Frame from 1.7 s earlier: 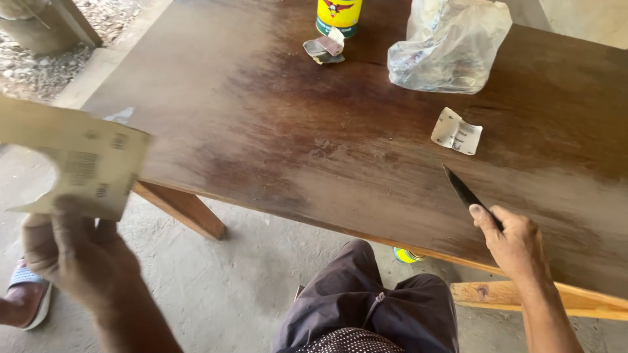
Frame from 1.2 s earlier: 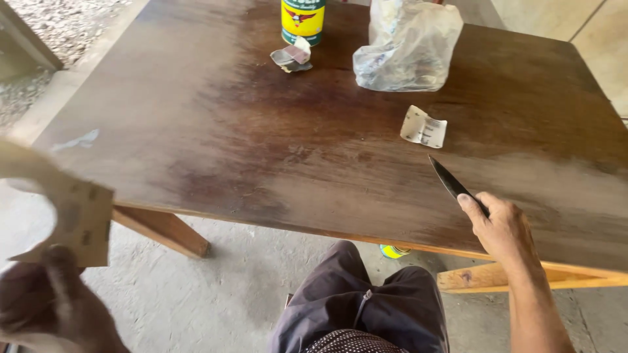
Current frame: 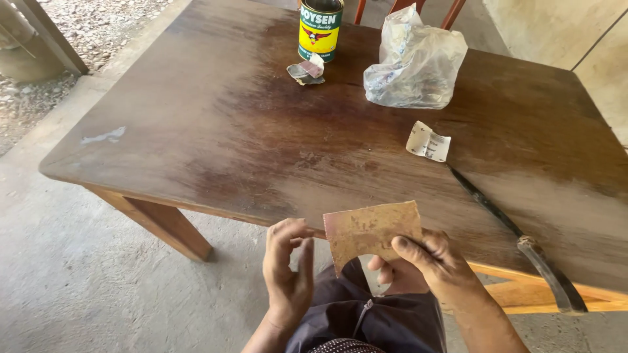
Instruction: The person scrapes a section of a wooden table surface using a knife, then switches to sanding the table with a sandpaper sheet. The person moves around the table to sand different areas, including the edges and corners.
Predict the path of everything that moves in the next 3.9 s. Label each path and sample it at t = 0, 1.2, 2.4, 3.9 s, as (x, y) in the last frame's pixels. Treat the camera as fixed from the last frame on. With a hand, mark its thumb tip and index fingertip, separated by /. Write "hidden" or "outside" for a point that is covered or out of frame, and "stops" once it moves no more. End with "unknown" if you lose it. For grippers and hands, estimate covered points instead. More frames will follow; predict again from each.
large notched sandpaper sheet: (378, 233) (333, 190) (335, 195) (330, 199)
long dark-bladed knife: (518, 235) (512, 232) (437, 233) (430, 237)
left hand: (316, 242)/(310, 229) (363, 257)/(346, 207) (334, 253)/(330, 218) (330, 268)/(338, 218)
right hand: (396, 243)/(380, 247) (509, 238)/(514, 231) (407, 226)/(432, 239) (402, 237)/(427, 246)

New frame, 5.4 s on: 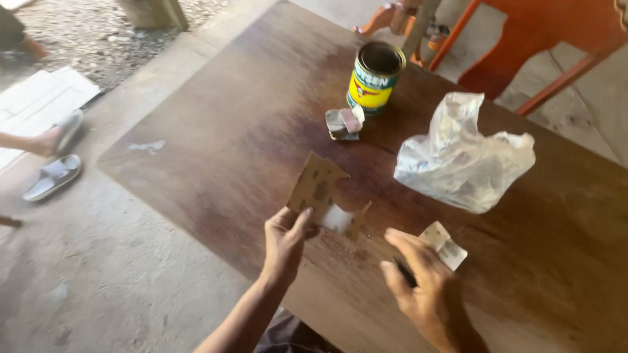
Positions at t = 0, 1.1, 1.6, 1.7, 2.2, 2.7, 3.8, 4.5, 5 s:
large notched sandpaper sheet: (322, 199) (272, 145) (310, 219) (294, 188) (285, 180) (148, 241) (353, 228) (325, 179) (292, 153)
left hand: (306, 209)/(313, 208) (169, 201)/(121, 197) (163, 188)/(123, 200) (162, 189)/(122, 201) (154, 196)/(108, 203) (157, 241)/(168, 253) (160, 148)/(148, 158) (156, 151)/(147, 167) (159, 150)/(149, 163)
right hand: (388, 263)/(396, 235) (276, 169)/(270, 143) (306, 236)/(307, 201) (288, 207)/(286, 170) (305, 169)/(285, 180) (139, 217)/(168, 194) (356, 215)/(355, 215) (280, 143)/(279, 164) (266, 126)/(268, 134)

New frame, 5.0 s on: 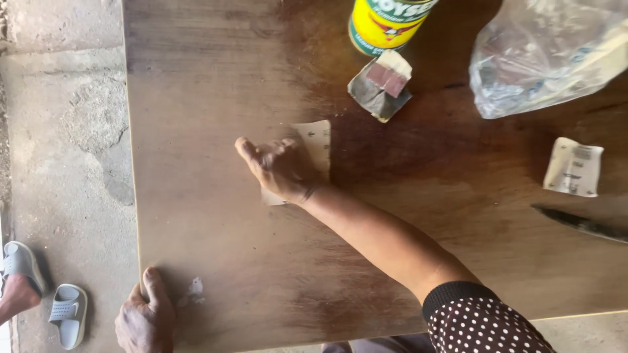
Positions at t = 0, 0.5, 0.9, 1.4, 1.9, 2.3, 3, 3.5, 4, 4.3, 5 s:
large notched sandpaper sheet: (306, 155) (382, 156) (379, 161) (282, 161) (364, 172) (388, 184) (279, 181) (299, 210) (368, 248) (385, 255) (322, 236)
left hand: (150, 269)/(149, 281) (153, 273)/(151, 282) (150, 269)/(153, 283) (151, 271)/(151, 284) (156, 274)/(157, 286) (149, 272)/(149, 283) (151, 270)/(160, 286) (149, 274)/(162, 292) (148, 275)/(157, 291) stops
right hand: (250, 152)/(254, 154) (317, 142)/(332, 161) (324, 157)/(330, 169) (223, 162)/(232, 164) (300, 168)/(321, 187) (339, 181)/(325, 175) (283, 172)/(284, 163) (307, 232)/(303, 183) (407, 211)/(328, 212) (428, 237)/(358, 217) (331, 244)/(305, 235)

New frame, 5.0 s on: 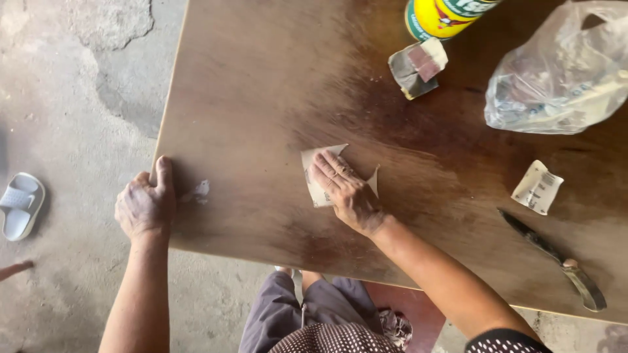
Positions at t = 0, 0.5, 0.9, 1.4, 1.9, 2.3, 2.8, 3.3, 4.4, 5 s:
large notched sandpaper sheet: (332, 178) (321, 185) (418, 229) (358, 219) (408, 243) (402, 282) (381, 280) (347, 280) (347, 269) (462, 276)
left hand: (164, 160)/(160, 189) (165, 165)/(154, 185) (166, 164)/(164, 192) (160, 162)/(158, 184) (164, 170)/(163, 184) (171, 160)/(154, 142) outside outside outside outside
right hand: (338, 189)/(318, 173) (316, 201)/(307, 175) (406, 238)/(398, 220) (351, 229)/(334, 212) (369, 199)/(389, 196) (389, 219)/(407, 229) (399, 222)/(394, 238) (368, 234)/(385, 235) (375, 227)/(392, 230) (492, 234)/(501, 235)

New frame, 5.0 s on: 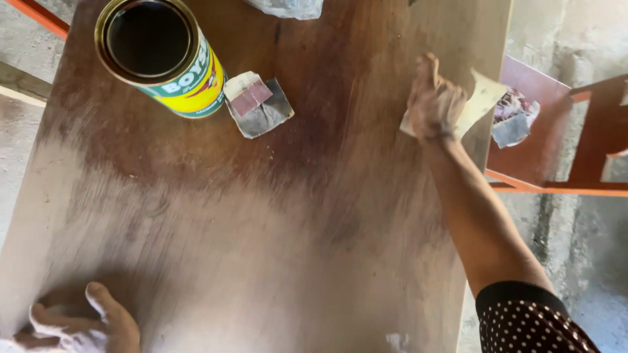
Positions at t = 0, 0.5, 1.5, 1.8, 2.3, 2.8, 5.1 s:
large notched sandpaper sheet: (465, 108) (462, 174) (457, 96) (462, 234) (500, 218) (526, 133) (509, 185)
left hand: (96, 287)/(37, 313) (91, 283)/(17, 313) (80, 301)/(13, 330) (85, 293)/(9, 321) (83, 290)/(14, 318) (73, 316)/(30, 345) (80, 297)/(23, 318)
right hand: (422, 68)/(425, 61) (421, 134)/(433, 122) (415, 53)/(419, 46) (414, 192)/(424, 181) (460, 177)/(467, 165) (492, 80)/(498, 77) (469, 147)/(475, 127)

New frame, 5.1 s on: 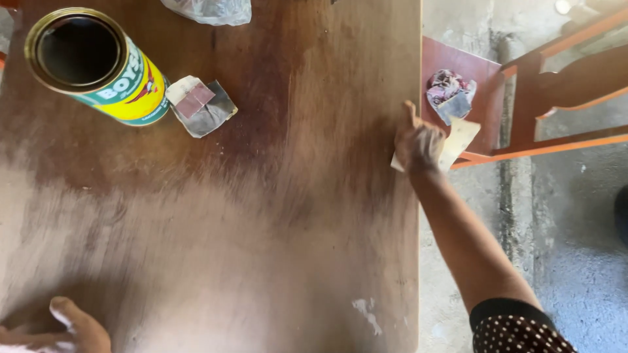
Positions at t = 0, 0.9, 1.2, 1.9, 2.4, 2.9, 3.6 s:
large notched sandpaper sheet: (446, 149) (427, 231) (436, 202) (444, 138) (418, 252) (425, 146) (427, 216)
left hand: (65, 306)/(8, 330) (66, 301)/outside (64, 295)/outside (41, 296)/outside (49, 290)/outside (23, 316)/outside (60, 292)/outside
right hand: (408, 122)/(409, 104) (388, 198)/(389, 188) (395, 173)/(397, 159) (410, 96)/(413, 91) (377, 212)/(381, 205) (378, 121)/(378, 116) (387, 176)/(392, 167)

